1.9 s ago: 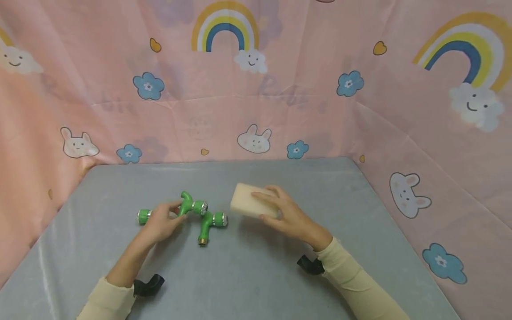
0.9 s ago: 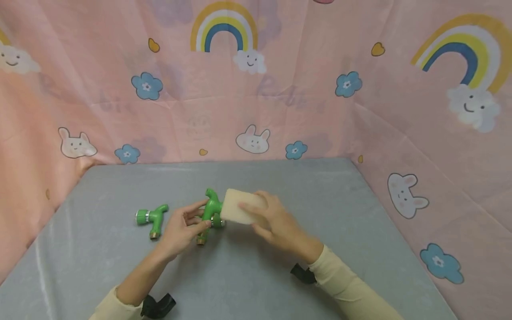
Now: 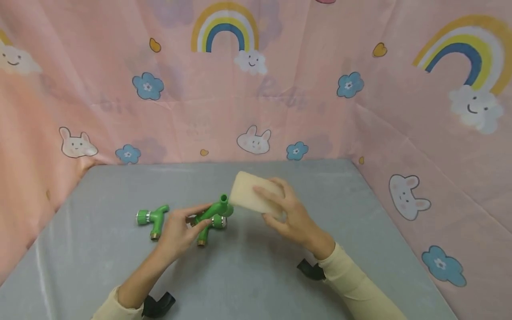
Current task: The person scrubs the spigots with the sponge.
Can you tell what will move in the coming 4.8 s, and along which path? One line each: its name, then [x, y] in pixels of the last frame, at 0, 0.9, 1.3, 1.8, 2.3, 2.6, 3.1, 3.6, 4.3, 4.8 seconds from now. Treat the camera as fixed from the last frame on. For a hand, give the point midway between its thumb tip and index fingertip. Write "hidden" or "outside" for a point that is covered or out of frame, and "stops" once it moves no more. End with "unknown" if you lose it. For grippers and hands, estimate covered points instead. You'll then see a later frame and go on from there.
cream sponge: [256, 194] [240, 217] [252, 210] [232, 219] [255, 205] [241, 213] [240, 212] [259, 196] [256, 198] [235, 214]
green spigot: [216, 210] [210, 222] [216, 218] [204, 221] [215, 216] [211, 217] [209, 216] [215, 215] [212, 209] [211, 206]
right hand: [264, 203] [252, 221] [263, 214] [245, 224] [265, 210] [255, 215] [253, 215] [267, 204] [266, 205] [247, 220]

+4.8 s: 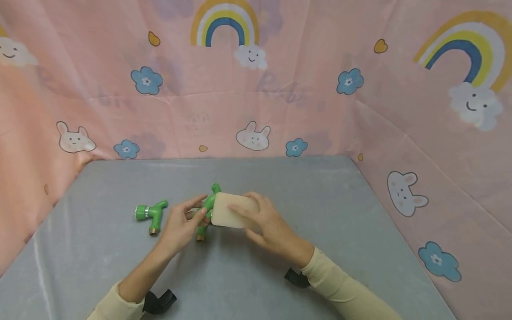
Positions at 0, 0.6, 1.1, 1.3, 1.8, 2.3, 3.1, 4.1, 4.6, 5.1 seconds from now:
cream sponge: [234, 211] [241, 199] [252, 200] [251, 194] [252, 198] [245, 197] [261, 187] [237, 209] [251, 200] [239, 210]
green spigot: [210, 202] [214, 205] [206, 193] [209, 193] [212, 196] [214, 198] [213, 199] [209, 208] [219, 200] [213, 212]
left hand: [215, 201] [220, 205] [209, 196] [212, 198] [213, 197] [219, 201] [216, 204] [220, 205] [216, 203] [225, 211]
right hand: [246, 216] [254, 202] [261, 203] [260, 200] [261, 201] [257, 201] [268, 195] [251, 212] [262, 206] [252, 213]

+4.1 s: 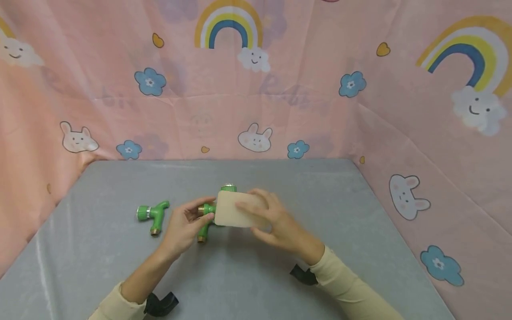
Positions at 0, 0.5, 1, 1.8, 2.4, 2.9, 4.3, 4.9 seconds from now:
cream sponge: [239, 210] [253, 202] [241, 211] [249, 201] [253, 199] [239, 209] [260, 194] [251, 202]
green spigot: [211, 209] [220, 201] [215, 213] [218, 215] [213, 220] [206, 211] [214, 207] [213, 212]
right hand: [253, 213] [264, 207] [253, 214] [263, 205] [265, 203] [250, 215] [270, 200] [263, 206]

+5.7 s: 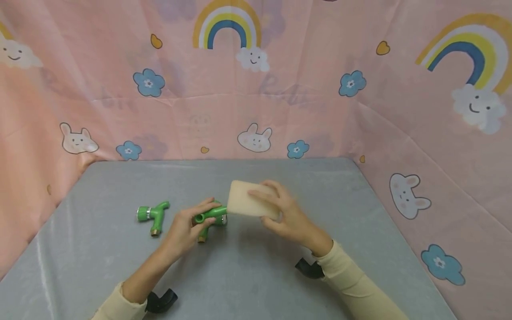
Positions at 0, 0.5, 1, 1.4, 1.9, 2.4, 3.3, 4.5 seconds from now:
green spigot: [214, 212] [215, 209] [209, 207] [201, 206] [183, 212] [179, 221] [178, 223] [171, 220]
left hand: [226, 212] [221, 205] [208, 196] [205, 195] [192, 200] [189, 208] [191, 212] [154, 208]

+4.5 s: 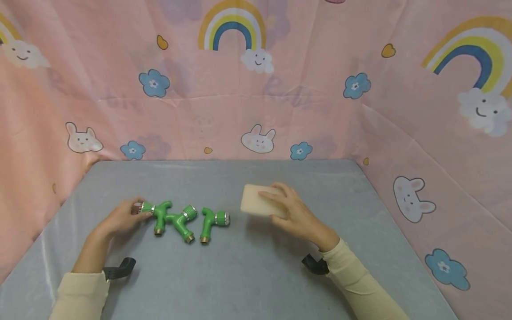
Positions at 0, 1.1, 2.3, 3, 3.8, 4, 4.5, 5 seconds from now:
cream sponge: [263, 201] [250, 205] [249, 209] [247, 207] [242, 211] [245, 212] [248, 209] [254, 214]
green spigot: [159, 212] [217, 207] [219, 206] [220, 212] [212, 220] [214, 219] [216, 217] [219, 218]
left hand: [158, 207] [217, 204] [228, 209] [231, 218] [228, 221] [228, 222] [224, 216] [222, 210]
right hand: [273, 204] [261, 209] [260, 212] [259, 211] [255, 215] [255, 217] [260, 215] [264, 216]

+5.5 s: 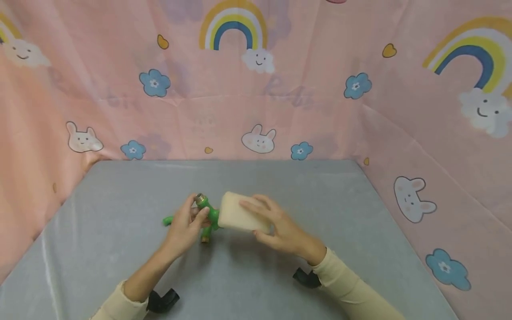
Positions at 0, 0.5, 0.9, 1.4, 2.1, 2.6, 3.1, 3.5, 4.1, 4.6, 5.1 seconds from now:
cream sponge: [243, 213] [251, 198] [258, 199] [244, 205] [240, 212] [247, 201] [250, 203] [262, 204] [263, 207] [245, 209] [248, 205]
green spigot: [211, 214] [217, 212] [215, 209] [216, 210] [201, 192] [218, 211] [218, 215] [221, 211] [222, 215] [217, 212] [221, 199]
left hand: [217, 204] [216, 204] [213, 202] [218, 205] [203, 191] [220, 199] [222, 205] [225, 210] [227, 216] stops
right hand: [257, 214] [263, 205] [267, 205] [258, 212] [252, 216] [262, 206] [263, 206] [272, 207] [272, 209] [256, 213] [260, 209]

